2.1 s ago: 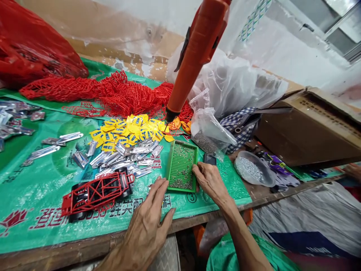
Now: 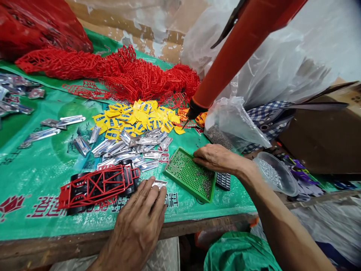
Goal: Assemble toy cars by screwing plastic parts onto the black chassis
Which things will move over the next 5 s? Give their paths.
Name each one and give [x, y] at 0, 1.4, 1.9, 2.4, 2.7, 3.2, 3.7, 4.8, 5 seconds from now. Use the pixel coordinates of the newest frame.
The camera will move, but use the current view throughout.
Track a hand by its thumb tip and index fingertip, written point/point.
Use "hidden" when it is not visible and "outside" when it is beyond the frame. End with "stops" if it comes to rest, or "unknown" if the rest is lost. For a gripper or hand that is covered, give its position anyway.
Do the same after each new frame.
green plastic screw tray: [191, 175] [185, 169] [177, 158] [174, 156] [174, 157] [177, 159] stops
toy car chassis with red cage: [99, 187] [108, 185] [118, 187] [117, 185] [119, 183] [123, 185] [123, 185] [121, 190] [126, 190]
left hand: [161, 202]/[167, 189] [120, 192]/[126, 168] [125, 194]/[135, 172] [125, 194]/[135, 172] [126, 191]/[136, 171] [131, 192]/[139, 173] [130, 193]/[139, 171] [127, 204]/[130, 172] [130, 206]/[134, 172]
right hand: [194, 160]/[202, 165] [181, 183]/[184, 151] [172, 174]/[174, 141] [168, 173]/[171, 140] [167, 174]/[171, 139] [168, 193]/[167, 182] [157, 190]/[150, 181] [139, 130]/[140, 127] [139, 130]/[141, 124]

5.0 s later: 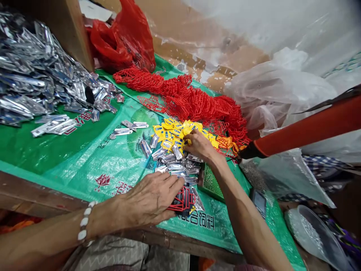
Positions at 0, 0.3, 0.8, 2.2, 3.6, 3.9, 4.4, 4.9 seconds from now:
toy car chassis with red cage: [174, 198] [173, 197] [168, 189] [158, 192] [166, 189] [166, 188] [165, 188] [159, 192]
yellow and blue plastic roof panel: [191, 210] [191, 210] [187, 206] [152, 190] [161, 220] [163, 219] [178, 204] [157, 189]
left hand: [174, 213]/[182, 184] [174, 211]/[179, 183] [167, 199]/[175, 175] [167, 203]/[167, 157] [171, 201]/[173, 168] [170, 202]/[169, 170] [170, 202]/[168, 173] [169, 200]/[168, 166]
right hand: [182, 145]/[184, 140] [181, 145]/[182, 141] [187, 210]/[186, 199] [156, 194]/[151, 185] [167, 230]/[163, 217] [165, 230]/[162, 217] [188, 211]/[175, 199] [165, 193]/[157, 189]

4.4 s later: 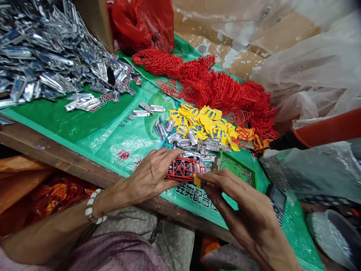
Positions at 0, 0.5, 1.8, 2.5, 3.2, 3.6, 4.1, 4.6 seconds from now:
toy car chassis with red cage: [180, 169] [174, 172] [180, 171] [183, 170] [189, 181] [195, 182] [197, 183] [200, 183]
yellow and blue plastic roof panel: [197, 181] [176, 166] [182, 167] [181, 167] [185, 180] [191, 180] [192, 181] [194, 182]
orange-red electric screwdriver: [324, 131] [324, 131] [324, 131] [324, 131] outside outside outside outside
left hand: [185, 182]/[185, 155] [183, 181]/[184, 148] [182, 177]/[187, 149] [175, 177]/[187, 173] [181, 183]/[186, 183] [190, 185]/[191, 184] [188, 184]/[192, 186] [193, 185]/[195, 187]
right hand: [204, 190]/[193, 177] [181, 172]/[173, 167] [178, 176]/[177, 162] [176, 175]/[180, 163] outside outside outside [328, 129]/[332, 129]

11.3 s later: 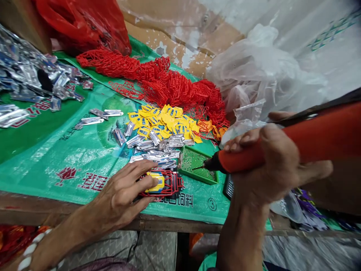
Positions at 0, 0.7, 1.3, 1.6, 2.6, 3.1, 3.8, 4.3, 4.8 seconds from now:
toy car chassis with red cage: [158, 184] [167, 190] [168, 190] [168, 190] [167, 190] [165, 188] [164, 183] stops
yellow and blue plastic roof panel: [155, 182] [163, 190] [165, 188] [167, 189] [166, 189] [164, 187] [161, 183] stops
orange-red electric screwdriver: hidden [282, 132] [258, 147] [233, 162] hidden hidden [287, 137] [277, 137] [282, 134]
left hand: [151, 190]/[158, 184] [157, 196]/[168, 192] [164, 199]/[167, 197] [166, 200]/[168, 196] [165, 197]/[168, 197] [163, 198]/[167, 195] [156, 190]/[165, 186] stops

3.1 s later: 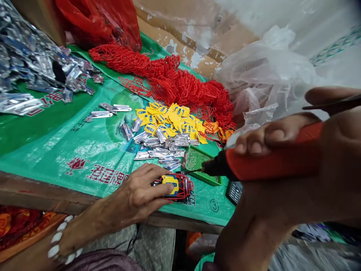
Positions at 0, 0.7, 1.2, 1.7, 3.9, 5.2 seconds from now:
yellow and blue plastic roof panel: [170, 184] [167, 180] [167, 180] [167, 180] [175, 181] [177, 180]
orange-red electric screwdriver: hidden [303, 143] [292, 142] [298, 140] [259, 187] [255, 184]
left hand: [169, 195]/[172, 192] [162, 187]/[171, 184] [163, 188]/[170, 183] [161, 188]/[169, 184] [174, 188]/[176, 184] [175, 189]/[176, 186]

